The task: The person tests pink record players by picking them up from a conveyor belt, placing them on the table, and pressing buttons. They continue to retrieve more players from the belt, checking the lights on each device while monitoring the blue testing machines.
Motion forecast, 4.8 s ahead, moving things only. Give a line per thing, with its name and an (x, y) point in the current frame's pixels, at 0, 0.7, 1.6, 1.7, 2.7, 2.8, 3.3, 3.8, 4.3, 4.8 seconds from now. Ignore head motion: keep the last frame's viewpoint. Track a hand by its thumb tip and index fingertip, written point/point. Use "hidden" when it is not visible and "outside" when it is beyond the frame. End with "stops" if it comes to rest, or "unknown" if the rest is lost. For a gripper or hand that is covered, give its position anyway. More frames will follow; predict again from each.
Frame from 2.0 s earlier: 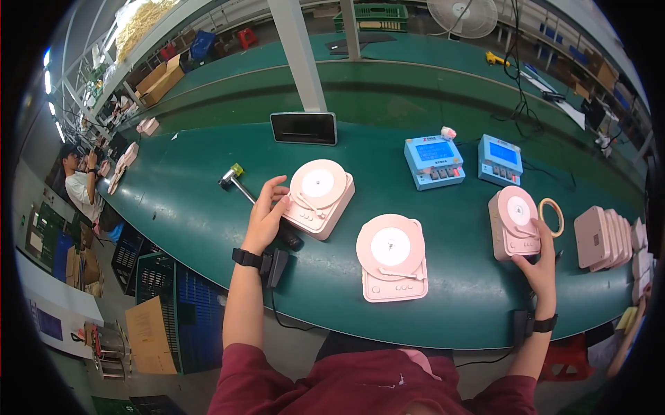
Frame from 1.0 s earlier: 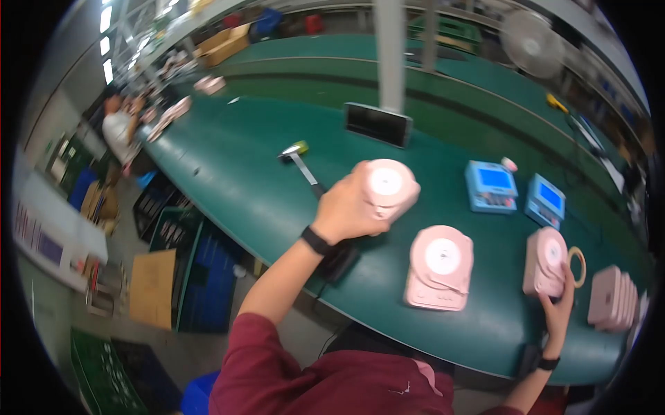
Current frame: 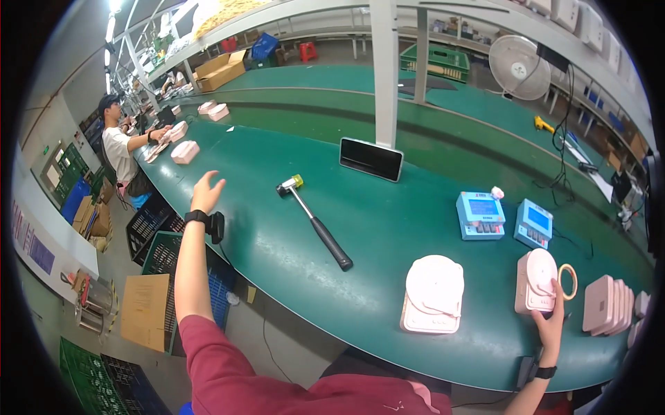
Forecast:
pink record player: (536, 281) (536, 279) (531, 268) (531, 268) (529, 268) (531, 269) (530, 265) (412, 233) (198, 199) (180, 144)
left hand: (217, 179)/(207, 169) (460, 263)/(469, 229) (502, 291)/(511, 237) (505, 284)/(511, 236) (493, 267)/(493, 246) (494, 267)/(493, 246) (514, 297)/(519, 242) (364, 284)/(358, 199) (209, 220)/(193, 204) (337, 257)/(331, 223)
right hand: (534, 311)/(554, 277) (523, 314)/(553, 278) (526, 302)/(538, 281) (525, 302)/(536, 282) (520, 305)/(529, 288) (520, 306)/(528, 288) (524, 307)/(535, 288) (532, 310)/(540, 289) stops

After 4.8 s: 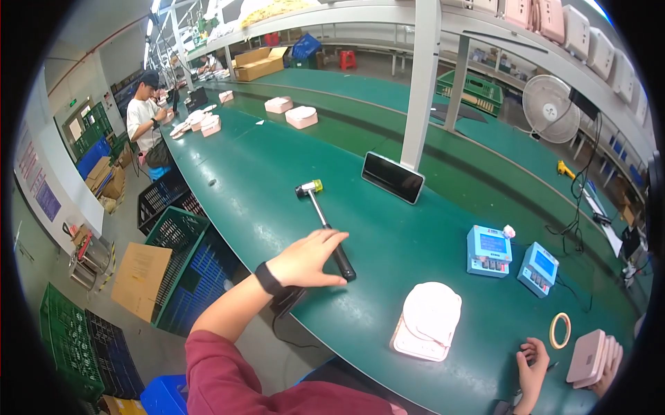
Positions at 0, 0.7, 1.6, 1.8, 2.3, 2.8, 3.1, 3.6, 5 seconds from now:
pink record player: (427, 321) (428, 319) (493, 323) stops
left hand: (343, 268)/(344, 234) (414, 299)/(418, 274) (459, 319)/(476, 287) (459, 319)/(477, 288) unknown
right hand: (520, 357)/(529, 339) (408, 359)/(426, 314) (473, 365)/(507, 306) (471, 365)/(507, 306) (473, 363)/(506, 306) (511, 333)/(530, 299) (516, 301)/(527, 281) (516, 296)/(526, 277) (522, 295)/(539, 280)

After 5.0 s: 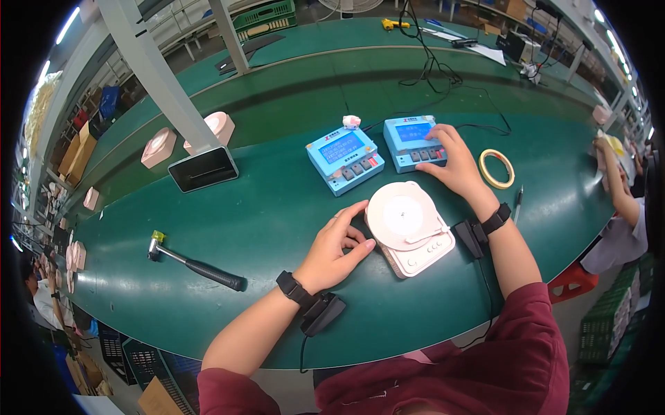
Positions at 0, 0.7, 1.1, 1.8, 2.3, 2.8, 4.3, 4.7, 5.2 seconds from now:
pink record player: (409, 228) (409, 228) (409, 228) (409, 228) (445, 213) (442, 219) (466, 204) stops
pink record player: (215, 131) (215, 131) (215, 131) (215, 131) (215, 131) (321, 78) (427, 220) (414, 232) (410, 234)
right hand: (423, 167)/(430, 141) (437, 157)/(436, 135) (424, 183)/(411, 158) (420, 202)/(407, 162) (427, 264)/(415, 230) (425, 265)/(412, 239) (423, 278)/(408, 256) (433, 275)/(414, 253) (434, 272)/(415, 250)

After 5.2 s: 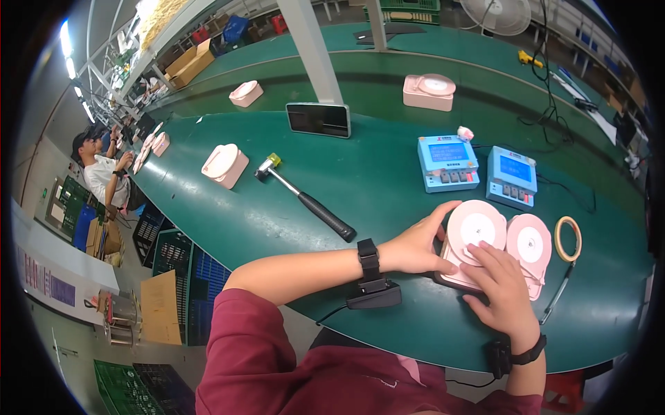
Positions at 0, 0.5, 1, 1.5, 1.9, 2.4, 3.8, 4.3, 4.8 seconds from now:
pink record player: (474, 243) (460, 245) (459, 245) (451, 243) (439, 247) (440, 249) (476, 248) stops
pink record player: (224, 165) (233, 168) (240, 148) (404, 218) (408, 239) stops
pink record player: (428, 91) (428, 91) (428, 91) (428, 91) (428, 91) (516, 90) (372, 187) stops
left hand: (453, 268)/(459, 199) (228, 174)/(243, 151) (235, 163)/(221, 119) (413, 202)/(366, 171) (474, 106)/(475, 78) (483, 87)/(524, 72) (346, 196)/(354, 165) stops
right hand: (472, 299)/(469, 270) (471, 296)/(466, 271) (469, 294)/(466, 273) (471, 292)/(467, 276) (465, 293)/(460, 278) (466, 295)/(460, 278) (487, 292)/(493, 279) stops

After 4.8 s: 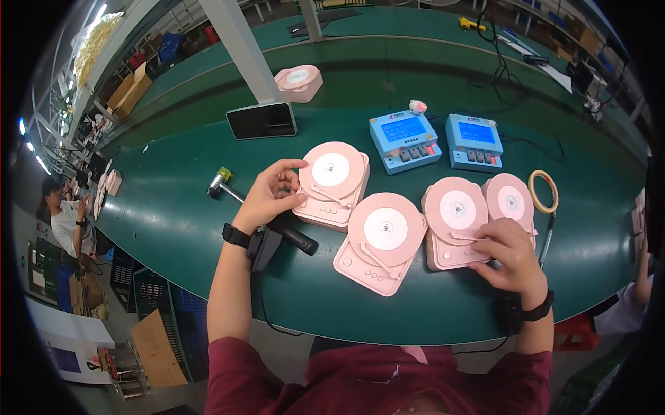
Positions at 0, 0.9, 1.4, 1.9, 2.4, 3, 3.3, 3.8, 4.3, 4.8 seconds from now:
pink record player: (298, 84) (298, 84) (298, 84) (369, 83) (337, 121) (341, 123) stops
left hand: (306, 200)/(307, 167) (303, 200)/(302, 161) (300, 127)/(306, 91) (358, 94)/(380, 61) (348, 112)/(314, 105) (325, 134)/(320, 135) (328, 134)/(322, 133) (330, 135)/(321, 134) (330, 134)/(323, 132) (327, 130)/(324, 132)

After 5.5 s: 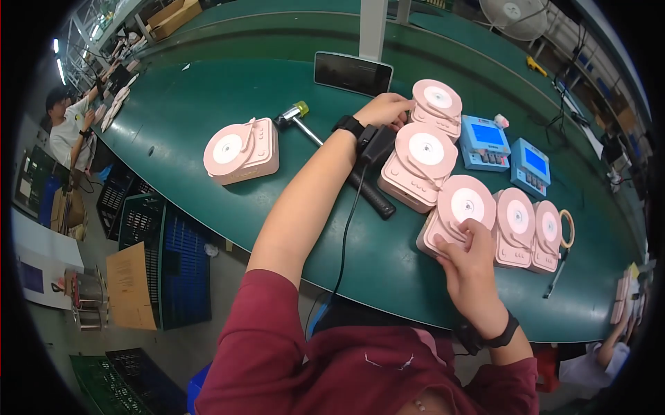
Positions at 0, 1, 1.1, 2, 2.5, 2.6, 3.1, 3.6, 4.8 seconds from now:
pink record player: (457, 218) (604, 282) (609, 279) (604, 249) stops
pink record player: (241, 150) (261, 147) (256, 148) (496, 277) (502, 221) (503, 201) (493, 197) stops
left hand: (415, 101)/(412, 109) (263, 134)/(225, 105) (255, 149)/(216, 120) (414, 313)/(474, 242) (433, 246)/(479, 214) (434, 229)/(476, 198) (441, 229)/(473, 200) stops
right hand: (442, 261)/(439, 242) (574, 319)/(583, 308) (585, 302)/(594, 291) (602, 258)/(606, 250) (603, 273)/(607, 268) (602, 275)/(608, 274) (547, 255)/(560, 228) (544, 261)/(557, 229) (542, 259)/(553, 237)

